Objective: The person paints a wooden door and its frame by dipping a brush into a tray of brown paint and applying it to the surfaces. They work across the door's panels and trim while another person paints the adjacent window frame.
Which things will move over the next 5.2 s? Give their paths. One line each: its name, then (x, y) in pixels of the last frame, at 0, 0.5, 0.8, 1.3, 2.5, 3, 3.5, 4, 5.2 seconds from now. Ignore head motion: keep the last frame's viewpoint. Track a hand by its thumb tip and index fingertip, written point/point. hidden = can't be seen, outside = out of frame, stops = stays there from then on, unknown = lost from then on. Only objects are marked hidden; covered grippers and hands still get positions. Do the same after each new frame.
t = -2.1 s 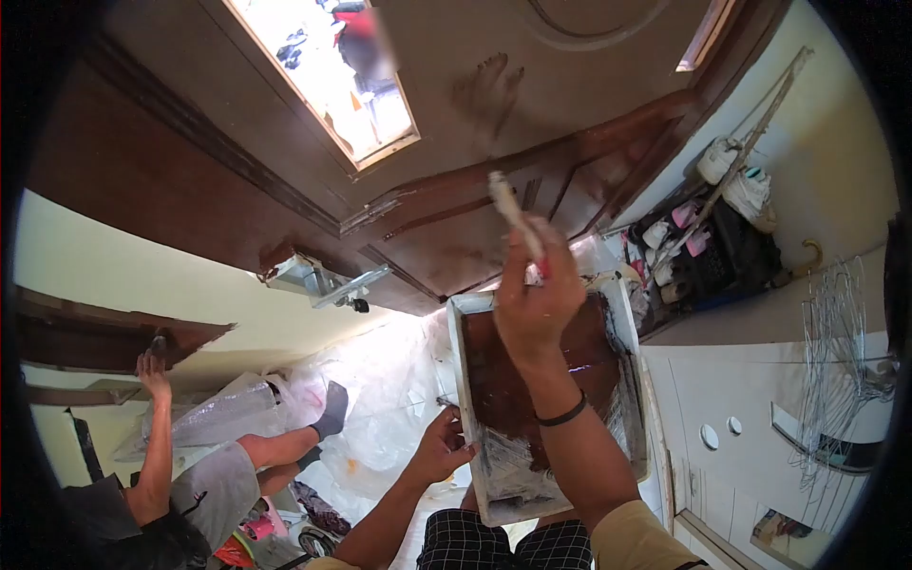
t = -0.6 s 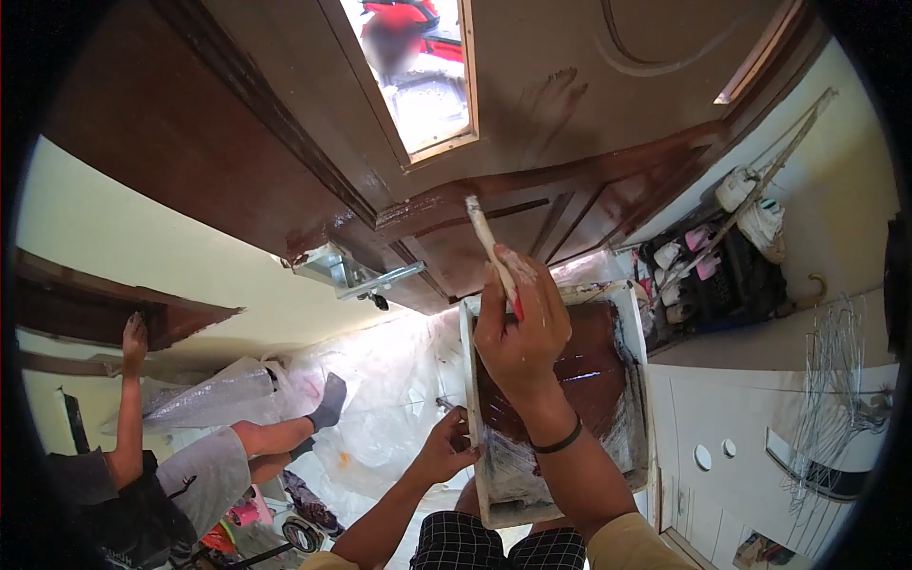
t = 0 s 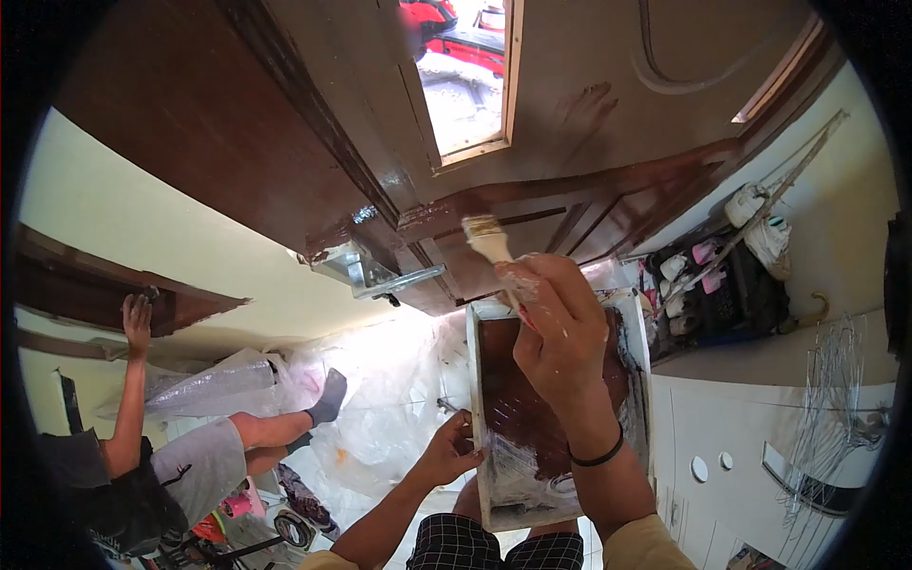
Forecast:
paintbrush with red-tipped handle: (497, 256) (518, 241) (604, 309) (518, 382) (498, 249) (472, 239) (496, 257) (476, 241) (469, 253)
right hand: (518, 310)/(506, 274) (552, 286)/(534, 249) (626, 342)/(623, 321) (546, 402)/(532, 386) (560, 242)/(536, 257) (524, 227)/(497, 253) (547, 267)/(526, 271) (514, 251)/(500, 251) (493, 274)/(492, 266)

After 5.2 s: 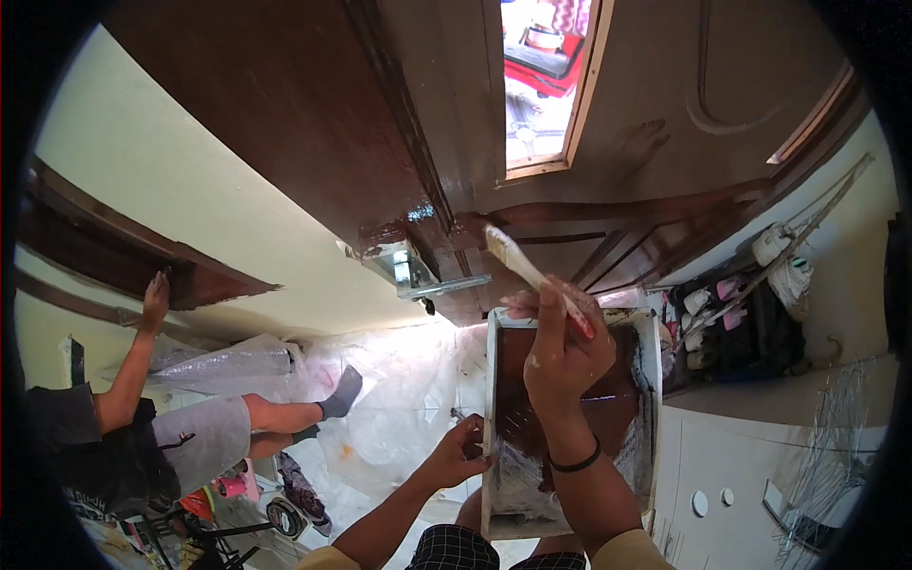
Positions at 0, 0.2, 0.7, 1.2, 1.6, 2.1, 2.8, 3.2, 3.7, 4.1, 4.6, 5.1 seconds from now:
paintbrush with red-tipped handle: (523, 266) (498, 259) (475, 270) (477, 280) (570, 269) (544, 258) (607, 252) (628, 250) (645, 243) (738, 227) (678, 241) (759, 221)
white rectangular paint tray: (571, 419) (572, 420) (568, 424) (569, 423) (572, 423) (575, 426) (579, 421) (582, 423) (606, 415) (615, 403) (640, 391) (646, 393)
left hand: (496, 459)/(494, 435) (496, 458)/(494, 436) (494, 463)/(491, 441) (493, 464)/(492, 439) (495, 462)/(495, 434) (504, 461)/(501, 434) (509, 455)/(508, 429) (512, 454)/(511, 429) (539, 449)/(539, 421) (562, 440)/(557, 408) (591, 424)/(587, 396) (596, 427)/(590, 398)
right hand: (544, 289)/(543, 282) (509, 285)/(522, 268) (484, 311)/(486, 289) (485, 326)/(487, 303) (564, 304)/(576, 283) (556, 292)/(559, 278) (609, 279)/(615, 264) (620, 282)/(632, 263) (649, 270)/(657, 255) (729, 254)/(741, 239) (681, 270)/(689, 253) (753, 243)/(763, 231)

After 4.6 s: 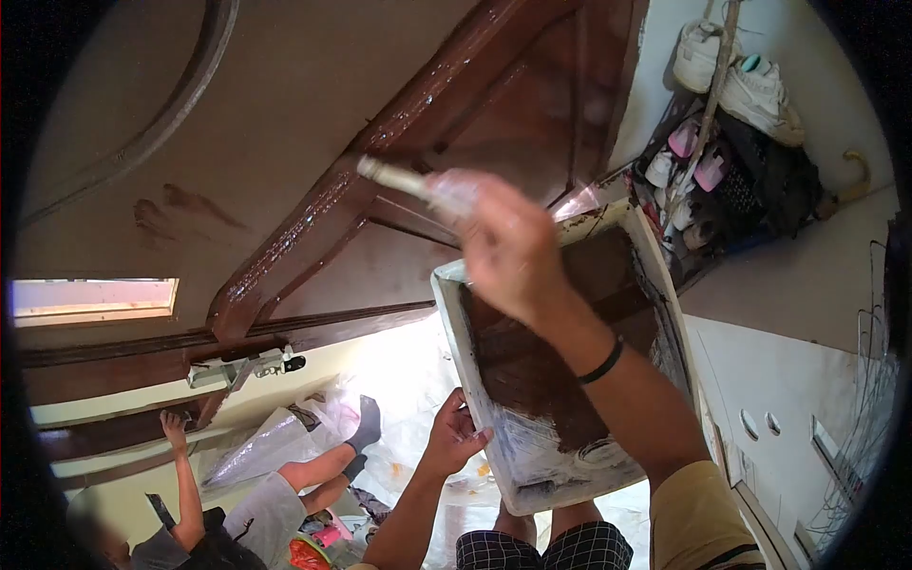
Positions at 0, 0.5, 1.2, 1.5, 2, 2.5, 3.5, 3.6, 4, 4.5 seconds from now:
paintbrush with red-tipped handle: (410, 184) (557, 31) outside (577, 14) (529, 38) (548, 56) (517, 83) (561, 31) outside outside
white rectangular paint tray: (563, 361) (569, 363) (566, 372) (566, 378) (570, 381) stops
left hand: (493, 430)/(484, 394) (495, 435)/(486, 397) (483, 451)/(474, 415) (483, 454)/(474, 420) (488, 454)/(477, 422) (499, 455)/(486, 422) (507, 458)/(489, 415) (508, 455)/(493, 420) stops
right hand: (461, 213)/(443, 187) (581, 76)/(576, 42) outside (605, 33)/(600, 11) (560, 69)/(559, 43) (578, 93)/(579, 59) (559, 116)/(559, 86) (593, 70)/(587, 43) (606, 25)/(608, 8) (640, 23)/(625, 1)

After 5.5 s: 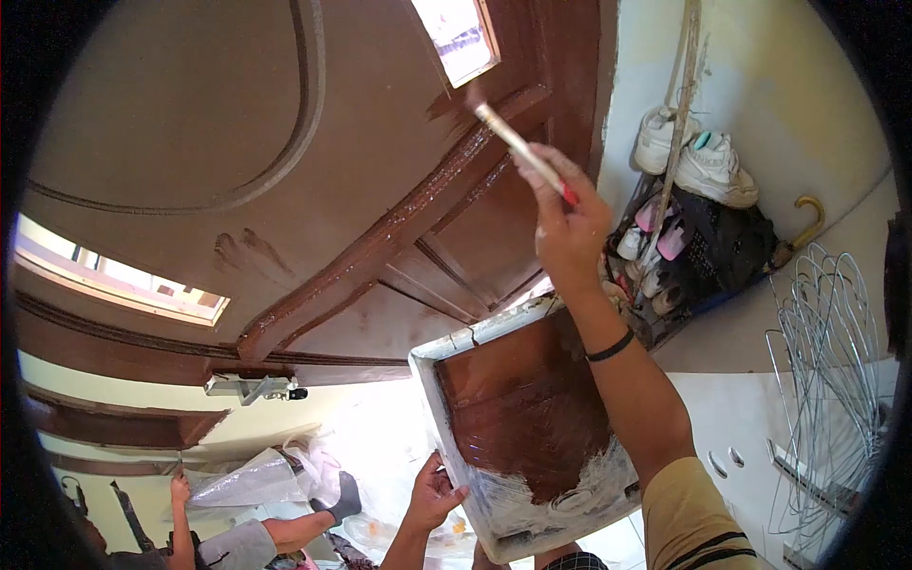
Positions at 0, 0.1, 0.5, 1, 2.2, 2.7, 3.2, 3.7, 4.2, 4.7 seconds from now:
paintbrush with red-tipped handle: (513, 140) (503, 152) (544, 123) (581, 60) (577, 120) (404, 299) (476, 205) (355, 313) (331, 332) (326, 329)
white rectangular paint tray: (530, 426) (530, 426) (528, 427) (533, 421) (528, 429) (511, 437) (485, 449) (455, 457) (443, 458) (435, 472)
left hand: (469, 487)/(457, 455) (469, 487)/(456, 453) (467, 489)/(455, 454) (466, 486)/(454, 457) (461, 493)/(451, 462) (457, 494)/(447, 465) (430, 503)/(423, 476) (402, 502)/(398, 478) (387, 501)/(386, 474) (382, 510)/(381, 483)
right hand: (534, 169)/(539, 148) (530, 178)/(531, 158) (561, 158)/(563, 140) (613, 99)/(607, 71) (588, 150)/(594, 130) (434, 314)/(425, 294) (492, 237)/(491, 213) (368, 327)/(369, 311) (351, 360)/(341, 344) (338, 347)/(343, 328)

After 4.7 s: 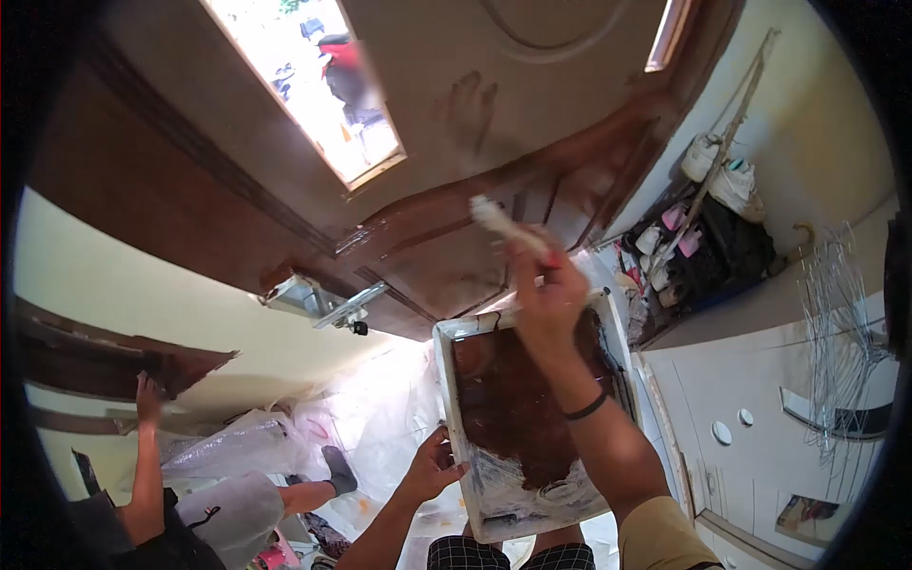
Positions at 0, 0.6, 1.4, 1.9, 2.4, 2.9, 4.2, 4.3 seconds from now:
paintbrush with red-tipped handle: (504, 227) (353, 286) (496, 390) (522, 378) (420, 269) (407, 254) (335, 213) (373, 245)
white rectangular paint tray: (534, 413) (529, 424) (521, 408) (523, 405) (505, 406) (514, 418) (528, 399) (527, 399)
left hand: (469, 465)/(465, 434) (457, 478)/(450, 449) (461, 473)/(450, 441) (460, 472)/(449, 444) (445, 468)/(434, 442) (441, 475)/(433, 448) (437, 467)/(427, 436) (437, 467)/(428, 435)
right hand: (522, 247)/(524, 229) (368, 327)/(363, 298) (516, 398)/(510, 382) (557, 364)/(549, 361) (458, 258)/(449, 257) (430, 246)/(425, 243) (383, 204)/(373, 208) (404, 234)/(396, 239)

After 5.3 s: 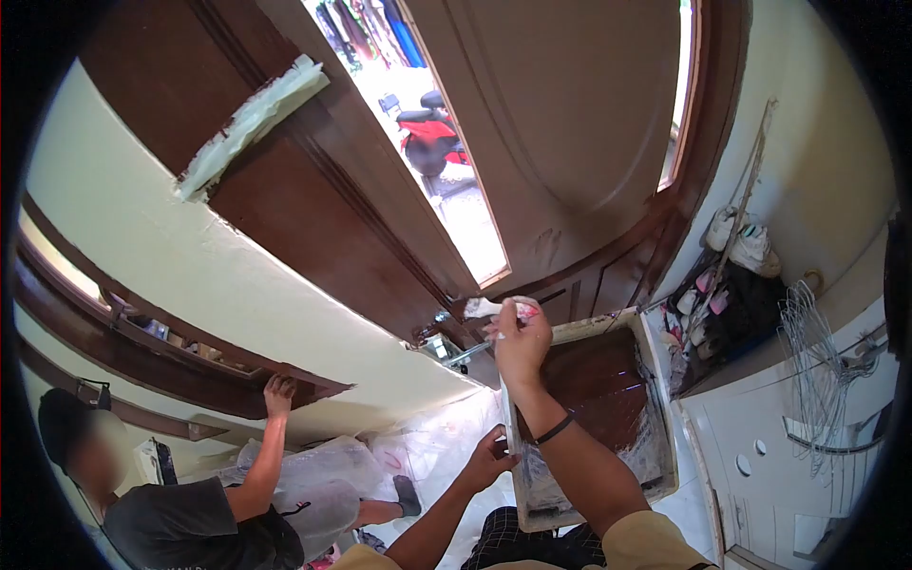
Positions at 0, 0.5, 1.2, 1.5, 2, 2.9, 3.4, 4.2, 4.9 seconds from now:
paintbrush with red-tipped handle: (493, 308) (440, 247) (404, 229) (393, 296) (337, 244) (347, 245) (654, 346) (722, 420) (724, 363)
white rectangular paint tray: (586, 418) (583, 414) (581, 416) (573, 419) (574, 426) (573, 422) (609, 414) (713, 421) (670, 418)
left hand: (521, 457)/(519, 438) (512, 456)/(510, 432) (510, 458)/(509, 432) (509, 462)/(509, 437) (510, 467)/(511, 443) (509, 464)/(507, 442) (542, 466)/(535, 435) (644, 479)/(636, 462) (599, 474)/(590, 451)
right hand: (508, 303)/(505, 304) (478, 246)/(469, 242) (421, 255)/(426, 225) (435, 339)/(406, 312) (393, 302)/(348, 267) (399, 300)/(358, 271) (677, 366)/(674, 347) (728, 421)/(726, 410) (756, 357)/(741, 357)

